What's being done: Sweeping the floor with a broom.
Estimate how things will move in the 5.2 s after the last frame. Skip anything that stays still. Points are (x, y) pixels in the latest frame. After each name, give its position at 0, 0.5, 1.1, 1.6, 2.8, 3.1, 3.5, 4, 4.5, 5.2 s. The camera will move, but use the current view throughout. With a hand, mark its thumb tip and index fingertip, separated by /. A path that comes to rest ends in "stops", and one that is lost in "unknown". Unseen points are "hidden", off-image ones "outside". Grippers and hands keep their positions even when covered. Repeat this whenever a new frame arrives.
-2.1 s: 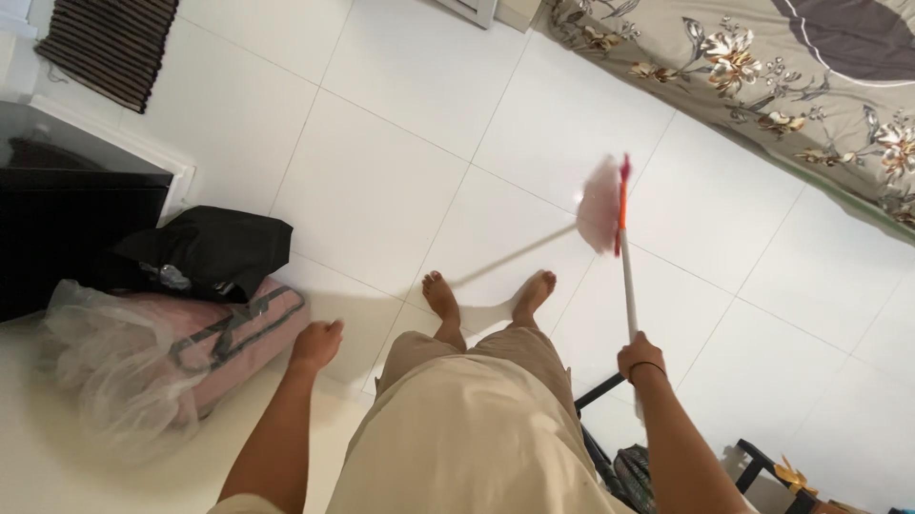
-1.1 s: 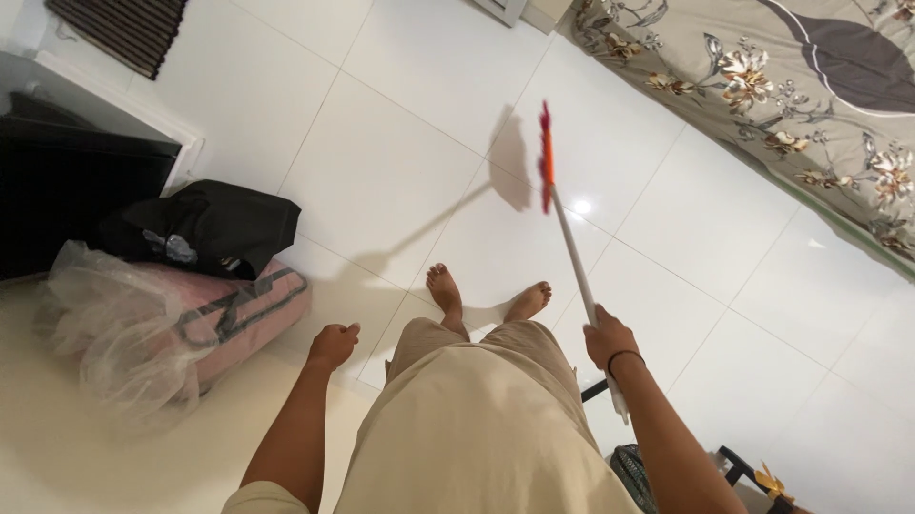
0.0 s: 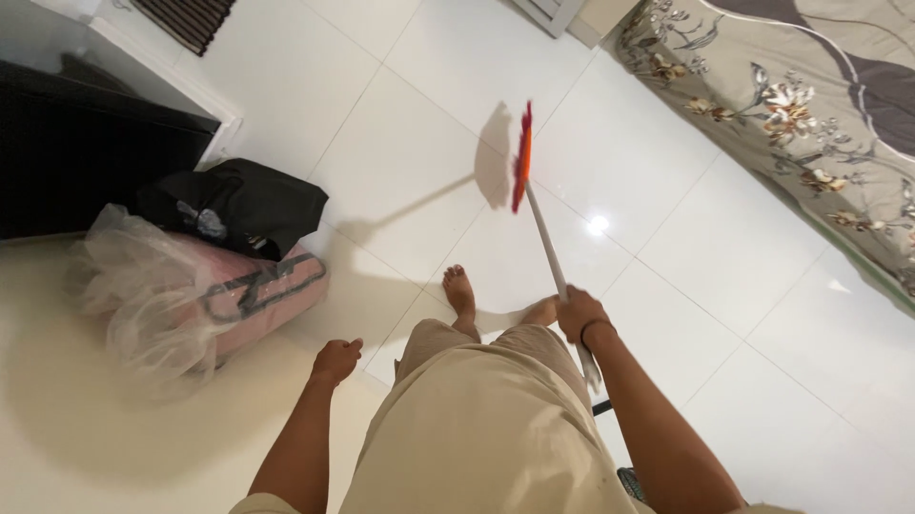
red broom with white handle: (540, 226) (503, 284) (469, 159) (600, 150) (512, 42) (579, 94) (498, 102) (355, 14) outside (298, 41)
left hand: (360, 340)/(357, 358) (359, 328)/(356, 346) (323, 381)/(327, 400) (382, 301)/(383, 320) (416, 321)/(425, 338) (415, 311)/(424, 329) (385, 307)/(395, 324) (284, 299)/(302, 315) (272, 281)/(291, 297) (326, 258)/(348, 269)
right hand: (561, 303)/(562, 301) (508, 343)/(510, 351) (485, 210)/(483, 215) (643, 232)/(646, 226) (570, 95)/(574, 102) (620, 141)/(628, 150) (525, 139)/(534, 151) (379, 48)/(386, 56) outside/(401, 1) outside

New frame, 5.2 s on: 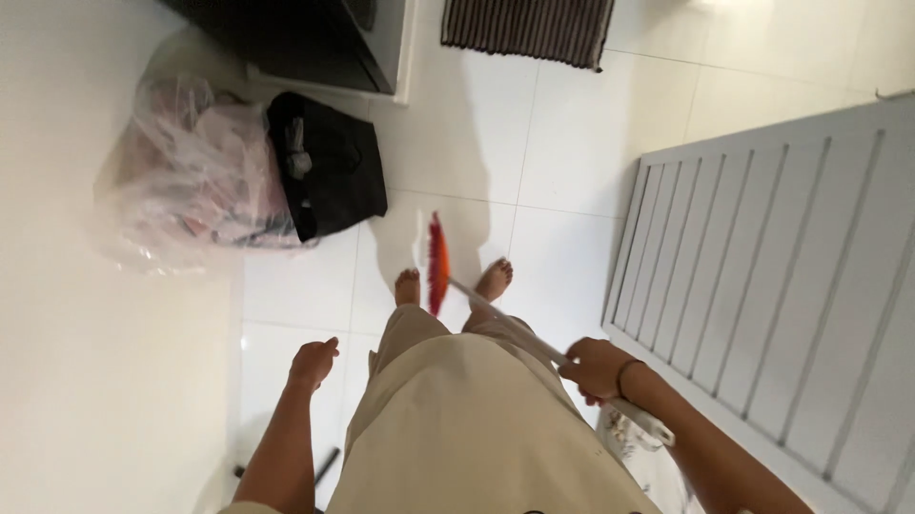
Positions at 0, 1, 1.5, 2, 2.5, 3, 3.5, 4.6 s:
red broom with white handle: (493, 311) (437, 268) (512, 246) (389, 330) (382, 296) (514, 253) (499, 238) (645, 180)
left hand: (337, 342)/(338, 358) (331, 484)/(343, 496) (353, 412)/(363, 425) (319, 461)/(333, 472) outside (321, 428)/(331, 439) (363, 398)/(370, 412) (385, 363)/(389, 381)
right hand: (563, 369)/(572, 373) (516, 288)/(530, 293) (599, 272)/(623, 296) (485, 319)/(490, 308) (467, 317)/(482, 322) (586, 281)/(600, 295) (587, 279)/(598, 288) (719, 245)/(731, 251)

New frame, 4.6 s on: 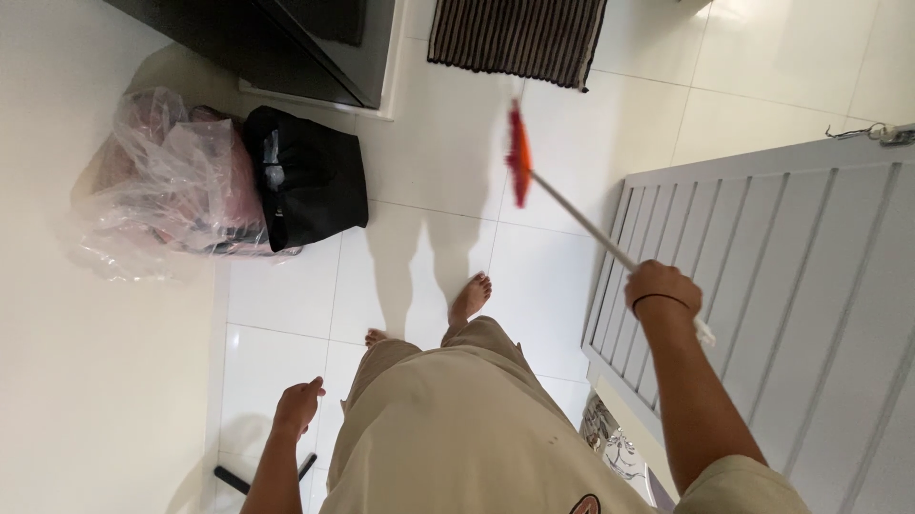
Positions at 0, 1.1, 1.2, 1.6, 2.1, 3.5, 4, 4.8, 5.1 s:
red broom with white handle: (575, 213) (554, 225) (552, 207) (462, 119) (495, 120) (670, 126) (743, 88) (761, 54) (822, 6)
left hand: (319, 379)/(324, 396) (322, 350)/(327, 365) (326, 328)/(329, 345) (317, 246)/(315, 265) (262, 189)/(260, 211) (362, 136)/(353, 158) (380, 133)/(369, 155) outside outside
right hand: (641, 284)/(655, 290) (609, 286)/(612, 288) (608, 276)/(611, 277) (534, 183)/(538, 195) (549, 179)/(555, 196) (699, 197)/(690, 204) (753, 168)/(744, 176) (756, 108)/(747, 119) (807, 66)/(796, 81)

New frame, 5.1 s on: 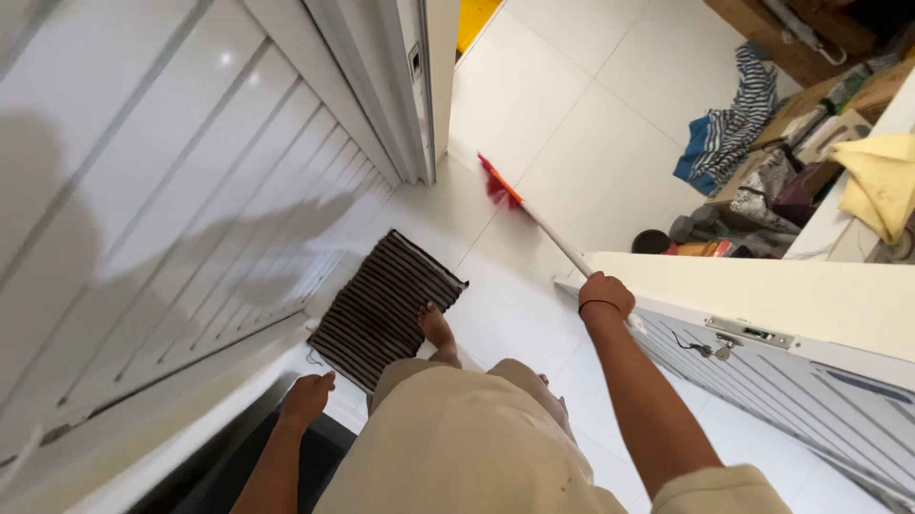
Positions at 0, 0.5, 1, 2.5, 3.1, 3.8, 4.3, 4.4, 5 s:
red broom with white handle: (550, 234) (543, 312) (559, 224) (617, 99) (679, 88) (642, 123) (587, 43) (595, 35) (613, 131)
left hand: (333, 371)/(333, 385) (343, 347)/(337, 365) (361, 332)/(350, 351) (485, 121)/(478, 143) (484, 102)/(485, 119) (477, 112)/(469, 124) (474, 116)/(467, 130) (475, 118)/(468, 131) (486, 119)/(478, 131)
right hand: (598, 285)/(601, 286) (626, 346)/(623, 349) (601, 255)/(600, 259) (672, 122)/(667, 133) (752, 142)/(757, 148) (634, 179)/(634, 181) (604, 104)/(597, 115) (613, 99)/(605, 110) (611, 163)/(604, 178)

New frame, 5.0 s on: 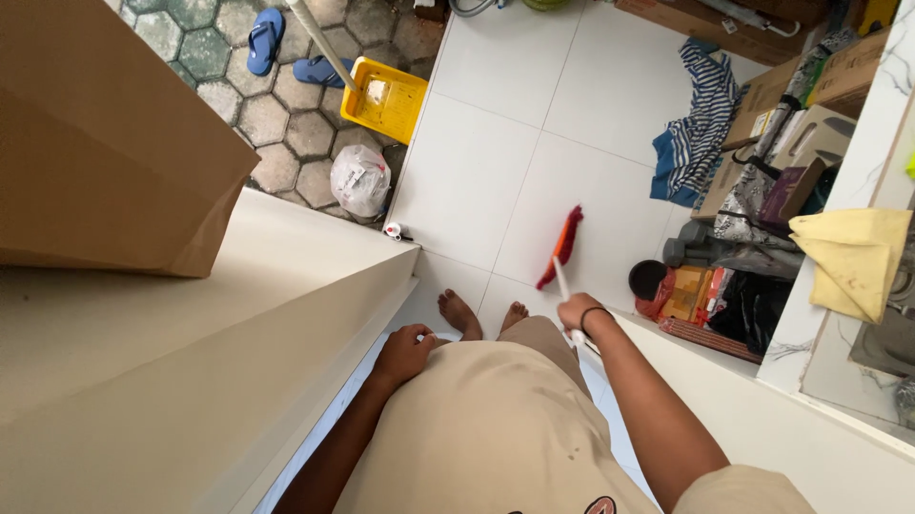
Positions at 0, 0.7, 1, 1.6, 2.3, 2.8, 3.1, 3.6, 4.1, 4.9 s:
red broom with white handle: (560, 276) (492, 187) (563, 171) (601, 162) (471, 109) (416, 62) (470, 59) (624, 48) (524, 50) (539, 67)
left hand: (432, 338)/(429, 341) (422, 343)/(422, 346) (448, 281)/(445, 284) (437, 241)/(433, 249) (432, 216)/(431, 223) (414, 209)/(414, 217) (424, 209)/(423, 217) (432, 226)/(428, 232) (419, 239)/(417, 247) (429, 235)/(427, 243)
right hand: (567, 312)/(565, 324) (511, 238)/(508, 245) (597, 225)/(598, 232) (629, 201)/(630, 212) (496, 153)/(497, 163) (453, 108)/(453, 119) (539, 110)/(532, 107) (663, 129)/(670, 118) (546, 120)/(551, 119) (610, 122)/(601, 114)

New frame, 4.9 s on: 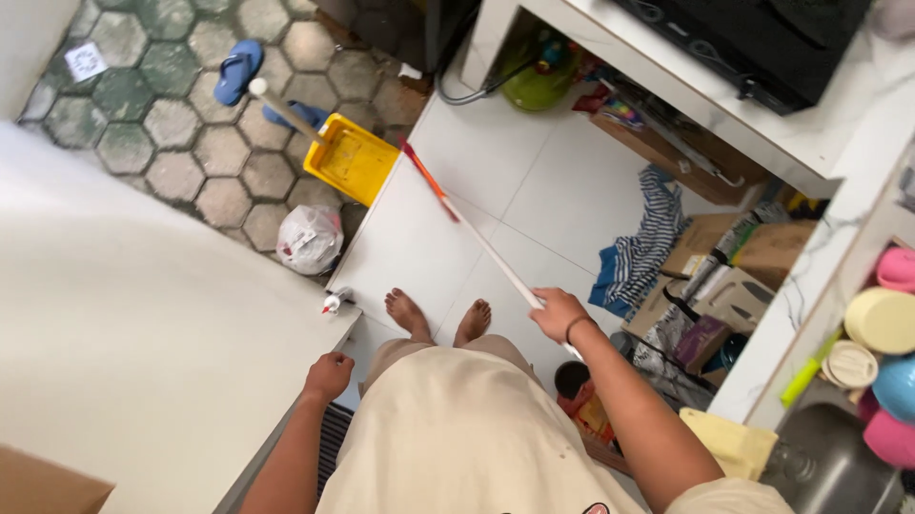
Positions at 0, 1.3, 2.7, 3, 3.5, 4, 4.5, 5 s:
red broom with white handle: (479, 238) (473, 235) (515, 286) (427, 257) (540, 262) (586, 294) (440, 259) (421, 329)
left hand: (349, 360)/(348, 363) (368, 413)/(364, 417) (358, 415)/(352, 420) (355, 429)/(353, 435) (368, 406)/(364, 413) (402, 375)/(398, 374) (382, 432)/(383, 435) outside
right hand: (532, 313)/(528, 294) (488, 285)/(493, 283) (522, 345)/(526, 347) (472, 313)/(471, 314) (588, 353)/(585, 334) (592, 351)/(594, 350) (479, 304)/(478, 311) (484, 356)/(495, 364)

